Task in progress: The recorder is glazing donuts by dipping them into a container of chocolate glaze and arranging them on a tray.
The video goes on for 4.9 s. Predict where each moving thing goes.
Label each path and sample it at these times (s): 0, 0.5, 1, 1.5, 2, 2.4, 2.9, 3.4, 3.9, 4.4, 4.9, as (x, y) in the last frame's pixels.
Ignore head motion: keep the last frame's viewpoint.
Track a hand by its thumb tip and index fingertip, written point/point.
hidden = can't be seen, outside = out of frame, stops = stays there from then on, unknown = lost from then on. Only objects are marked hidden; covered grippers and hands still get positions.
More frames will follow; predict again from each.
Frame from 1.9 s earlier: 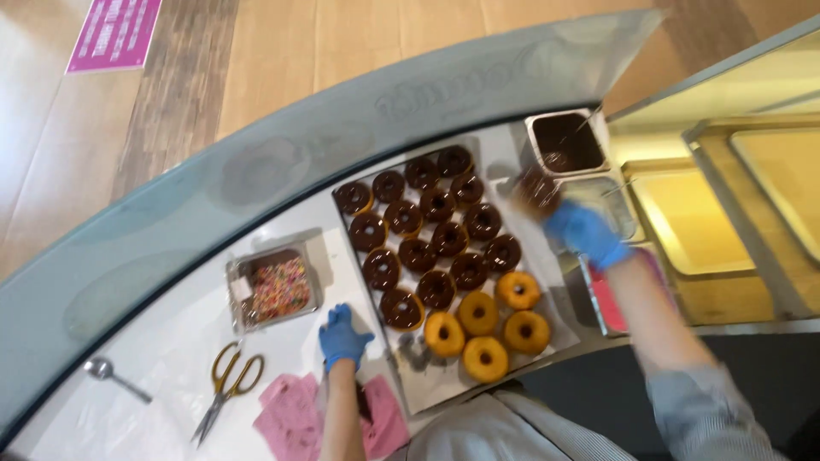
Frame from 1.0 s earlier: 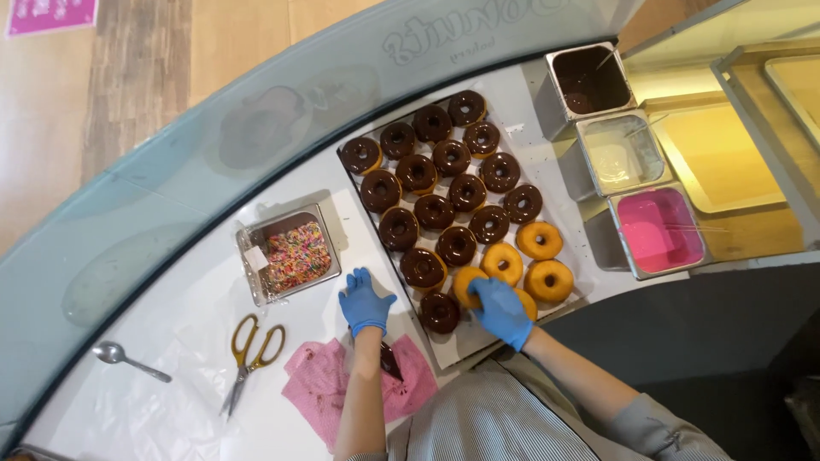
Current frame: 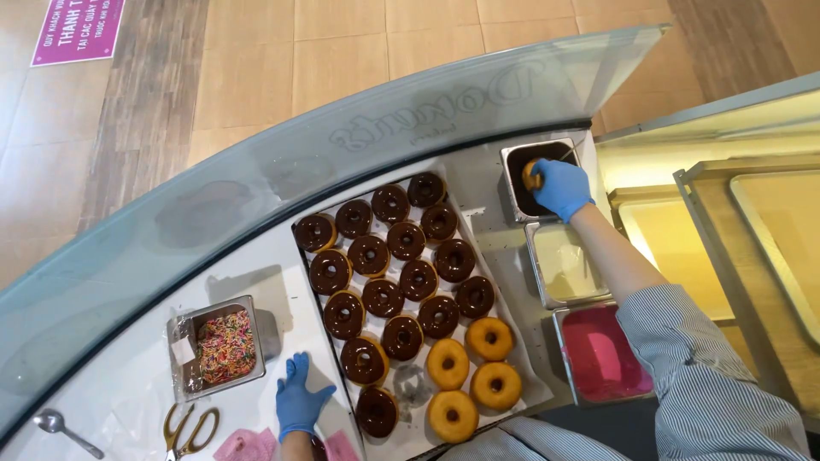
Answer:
ring donut: (536, 175) (558, 172) (541, 217) (407, 382) stops
ring donut: (447, 364) (447, 364) (447, 364) (447, 364) (435, 356) (542, 193) (535, 177) (581, 166) (453, 345) (446, 359) (446, 359)
ring donut: (489, 339) (489, 339) (489, 339) (489, 339) (489, 339) (489, 339) (489, 339) (489, 339) (489, 339) (480, 333) (501, 242)
right hand: (534, 187)/(535, 173) (559, 182)/(568, 166) (563, 246)/(556, 229) (420, 384)/(428, 368) (432, 379)/(437, 360) (523, 219)/(535, 199) (530, 192)/(538, 174) (596, 184)/(594, 169) (480, 346)/(480, 332) (484, 332)/(492, 313) (490, 267)/(497, 242)

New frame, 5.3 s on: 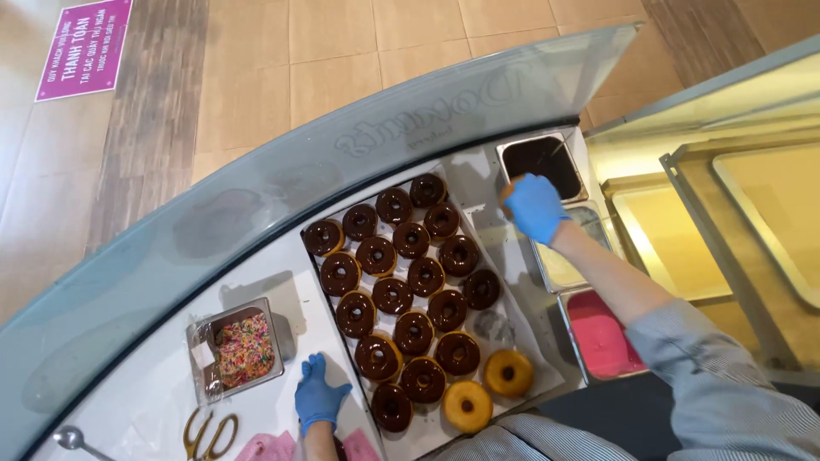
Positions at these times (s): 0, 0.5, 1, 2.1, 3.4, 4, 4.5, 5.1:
ring donut: (515, 196) (525, 176) (555, 162) (495, 322) stops
ring donut: (507, 374) (507, 374) (507, 374) (505, 368) (538, 165) (554, 161) (567, 176) (516, 362)
right hand: (513, 204)/(510, 200) (525, 184)/(526, 172) (564, 171)/(572, 154) (516, 350)/(522, 341) (530, 177)/(538, 158) (568, 164)/(570, 149) (576, 204)/(566, 188) (528, 375)/(529, 355)

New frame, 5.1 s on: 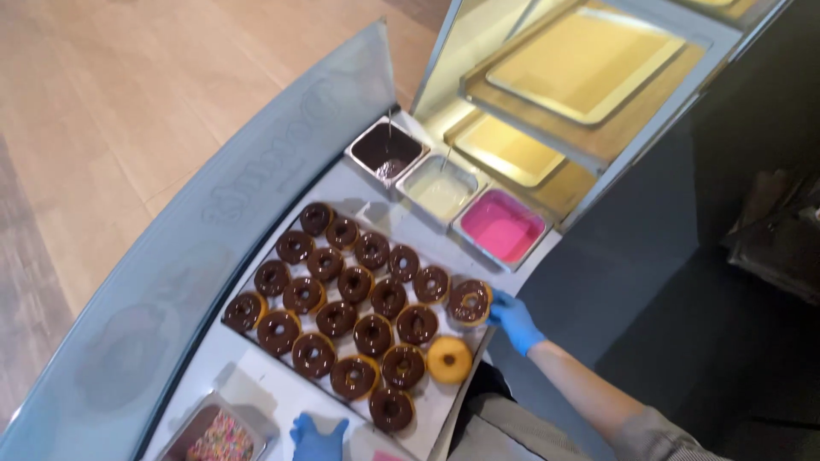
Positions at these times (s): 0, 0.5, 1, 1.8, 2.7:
ring donut: (450, 360) (450, 360) (439, 300) (397, 158) (420, 273)
left hand: (349, 426)/(302, 417) (346, 417)/(300, 411) (346, 419)/(301, 413) (352, 435)/(304, 427) (333, 432)/(288, 424)
right hand: (484, 307)/(478, 293) (468, 333)/(466, 324) (438, 303)/(435, 290) (396, 166)/(395, 150) (449, 282)/(438, 278)

